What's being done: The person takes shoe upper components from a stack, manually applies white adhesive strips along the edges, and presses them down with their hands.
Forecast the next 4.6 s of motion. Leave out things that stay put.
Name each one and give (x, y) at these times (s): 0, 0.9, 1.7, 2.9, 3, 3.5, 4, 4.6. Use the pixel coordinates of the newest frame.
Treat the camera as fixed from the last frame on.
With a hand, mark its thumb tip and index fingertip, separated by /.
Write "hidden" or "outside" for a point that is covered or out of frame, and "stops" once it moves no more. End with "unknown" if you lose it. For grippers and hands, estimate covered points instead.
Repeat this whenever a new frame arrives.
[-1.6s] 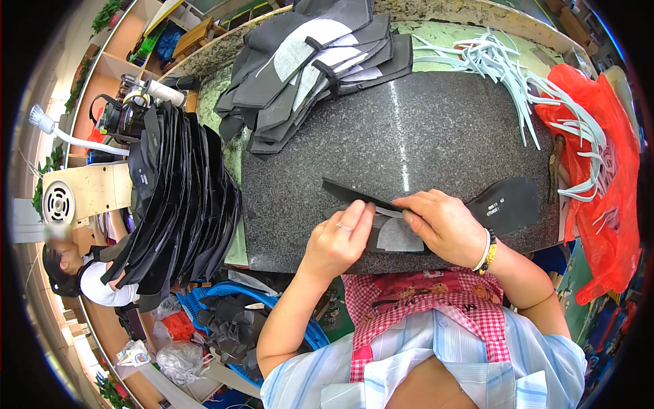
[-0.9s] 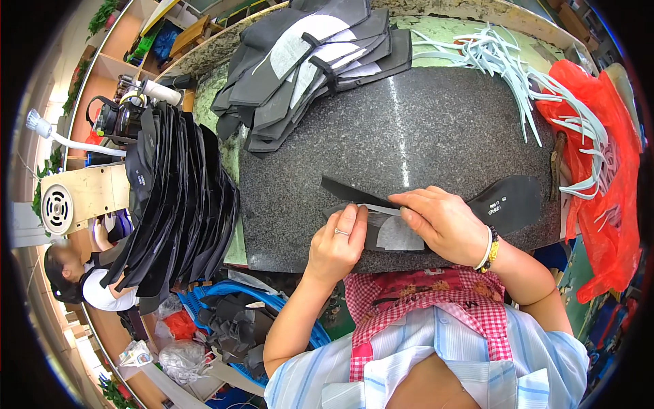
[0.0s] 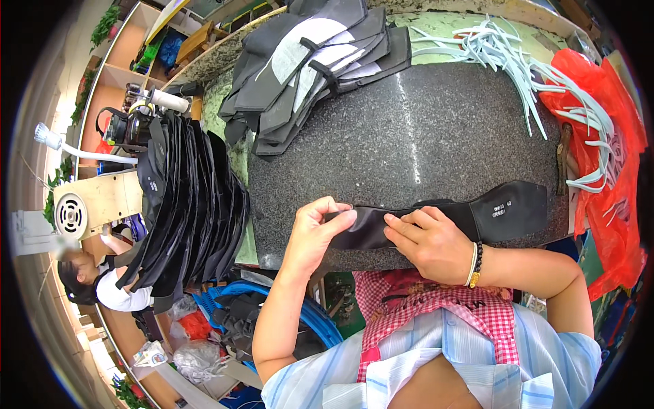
black shoe upper piece: (429, 217) (439, 218) (420, 217) (144, 187) hidden hidden hidden hidden
black shoe upper piece: (291, 39) (291, 39) (291, 39) (302, 23) (356, 70) (403, 159) (401, 182) (421, 216)
black shoe upper piece: hidden hidden hidden hidden hidden hidden (450, 127) (400, 150)
white adhesive strip: hidden hidden hidden hidden hidden (511, 103) (488, 173) (385, 121)
left hand: (353, 211)/(340, 219) (348, 202)/(346, 191) (428, 252)/(436, 230) (311, 69)/(291, 33) (353, 132)/(341, 83) (393, 202)/(399, 180) (412, 231)/(413, 211) (436, 261)/(442, 240)
right hand: (409, 251)/(392, 229) (403, 258)/(369, 213) (493, 249)/(478, 211) (508, 191)/(509, 167) (516, 143)/(521, 116) (512, 78)/(509, 79) (538, 134)/(513, 140) (396, 91)/(384, 106)

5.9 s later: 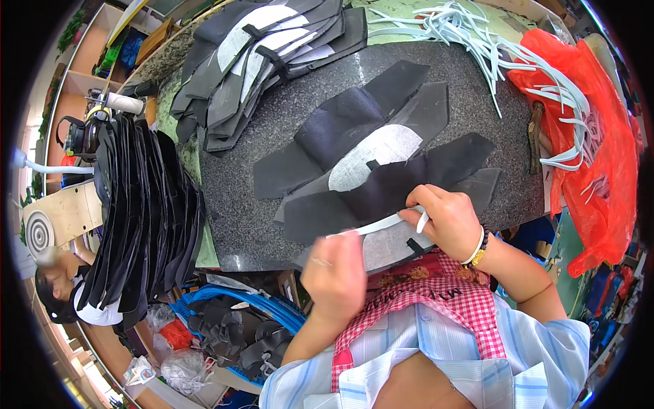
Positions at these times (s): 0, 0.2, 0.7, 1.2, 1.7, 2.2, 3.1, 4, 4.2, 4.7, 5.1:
black shoe upper piece: (386, 210) (387, 201) (389, 204) (392, 207) (391, 214) (381, 220) (394, 212) (389, 227) stops
white adhesive strip: (388, 222) (394, 217) (398, 214) (437, 198) (340, 220) (352, 230) (337, 216) hidden hidden hidden hidden
left hand: (368, 243)/(360, 235) (416, 255)/(401, 229) (399, 252)/(409, 211) (422, 199)/(423, 156) (422, 207)/(427, 182) (428, 227)/(438, 199) (361, 252)/(370, 228) (310, 207)/(299, 214) (305, 206)/(291, 216) (305, 203)/(302, 191) (377, 263)/(385, 238)
right hand: (405, 215)/(414, 202) (430, 206)/(434, 193) (449, 190)/(461, 168) (469, 222)/(463, 196) (462, 222)/(457, 189) (477, 190)/(456, 167) (403, 240)/(387, 211) (377, 268)/(362, 233) (379, 268)/(361, 231) (362, 261)/(327, 215) (418, 263)/(396, 238)

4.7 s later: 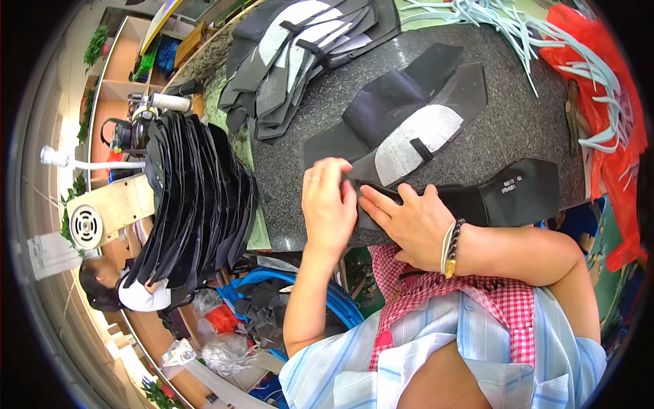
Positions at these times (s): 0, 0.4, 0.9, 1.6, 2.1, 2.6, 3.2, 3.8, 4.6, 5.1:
black shoe upper piece: (439, 204) (434, 207) (440, 207) (464, 204) (451, 205) (451, 211) (451, 210) (452, 215) (451, 216) (152, 168)
left hand: (354, 186)/(351, 174) (423, 244)/(431, 219) (430, 239)/(441, 219) (398, 249)/(401, 240) (394, 230)/(390, 215) (391, 232)/(388, 217) (391, 231)/(392, 214) (375, 214)/(367, 211) (450, 236)/(448, 216) (214, 178)/(197, 165)
right hand: (409, 242)/(376, 197) (462, 244)/(441, 219) (482, 238)/(464, 226) (420, 250)/(410, 220) (411, 196)/(423, 200) (410, 212)/(411, 206) (413, 203)/(421, 205) (418, 248)/(405, 229) (472, 232)/(464, 219) (508, 166)/(503, 148)

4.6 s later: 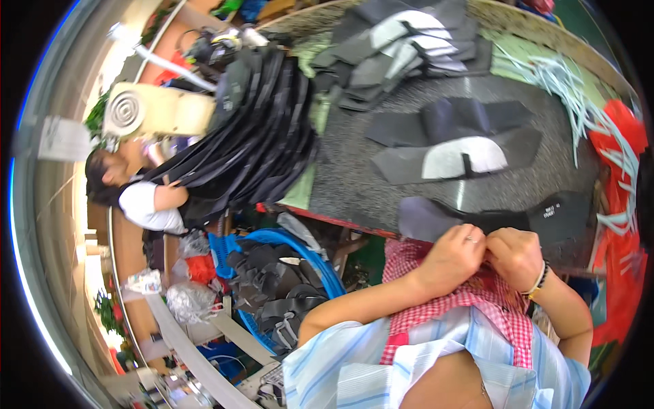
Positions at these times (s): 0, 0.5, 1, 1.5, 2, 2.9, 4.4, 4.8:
black shoe upper piece: (490, 225) (243, 78) hidden hidden hidden hidden hidden hidden
black shoe upper piece: (457, 139) (457, 139) (477, 184) (483, 201) (483, 201) (486, 197) (481, 210) (479, 211)
white adhesive strip: hidden hidden (570, 132) (534, 208) (482, 224) (478, 217) (433, 219) (428, 210)
left hand: (473, 255)/(478, 235) (298, 115)/(286, 98) (461, 220)/(473, 205) (476, 241)/(473, 227) (421, 219)/(417, 216) (484, 259)/(491, 219) (501, 232)/(510, 211) (445, 246)/(456, 222)
right hand: (493, 256)/(491, 242) (540, 209)/(541, 190) (558, 102)/(565, 99) (519, 224)/(509, 235) (497, 229)/(500, 219) (522, 212)/(526, 203) (548, 221)/(538, 195) (507, 245)/(499, 217)

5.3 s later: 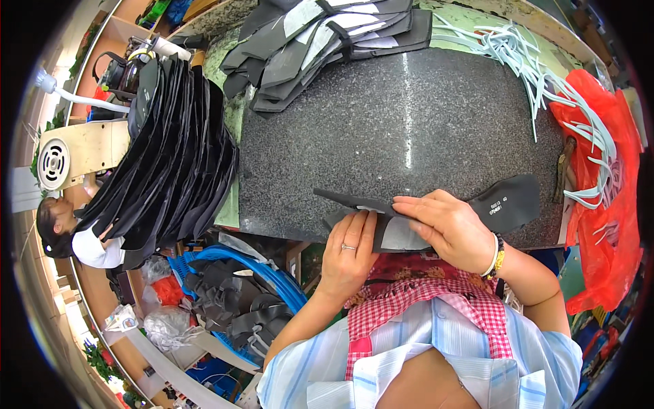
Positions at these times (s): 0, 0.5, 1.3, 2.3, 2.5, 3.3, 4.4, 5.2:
black shoe upper piece: (424, 217) (429, 223) (432, 219) (429, 222) (429, 219) (135, 129) hidden hidden
black shoe upper piece: hidden hidden hidden outside outside outside (433, 138) (434, 204)
white adhesive strip: hidden hidden hidden hidden hidden hidden (551, 143) (469, 211)
left hand: (373, 250)/(372, 217) (348, 211)/(342, 215) (340, 204)/(340, 201) (429, 254)/(428, 235) (427, 238)/(422, 236) (123, 148)/(123, 143) (413, 175)/(418, 150) (418, 239)/(412, 227)
right hand: (418, 230)/(402, 206) (414, 257)/(398, 231) (404, 260)/(370, 220) (450, 257)/(443, 233) (449, 247)/(446, 229) (520, 191)/(519, 177) (571, 166)/(570, 165) (447, 241)/(447, 231)

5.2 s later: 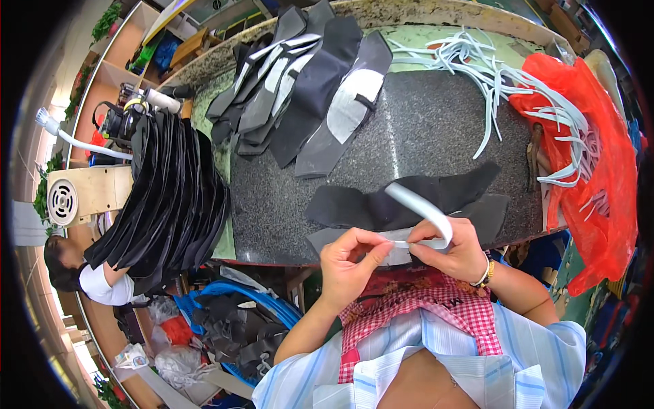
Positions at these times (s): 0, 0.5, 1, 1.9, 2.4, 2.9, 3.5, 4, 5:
black shoe upper piece: (407, 217) (407, 217) (404, 220) (405, 219) (397, 228) (391, 233) (408, 230) (413, 234) (417, 239)
white adhesive strip: (434, 217) (402, 233) (402, 232) (443, 218) (367, 234) (363, 236) (367, 230) hidden hidden
left hand: (391, 250)/(383, 240) (351, 235)/(344, 229) (426, 268)/(414, 241) (431, 221)/(433, 180) (437, 238)/(449, 217) (435, 241)/(445, 218) (394, 271)/(377, 237) (356, 240)/(341, 231) (331, 228)/(331, 218)
right hand: (418, 247)/(415, 238) (430, 238)/(431, 229) (442, 233)/(443, 222) (466, 217)/(475, 193) (494, 205)/(481, 194) (471, 241)/(457, 206) (406, 242)/(396, 217) (399, 266)/(382, 244) (381, 278)/(354, 237)

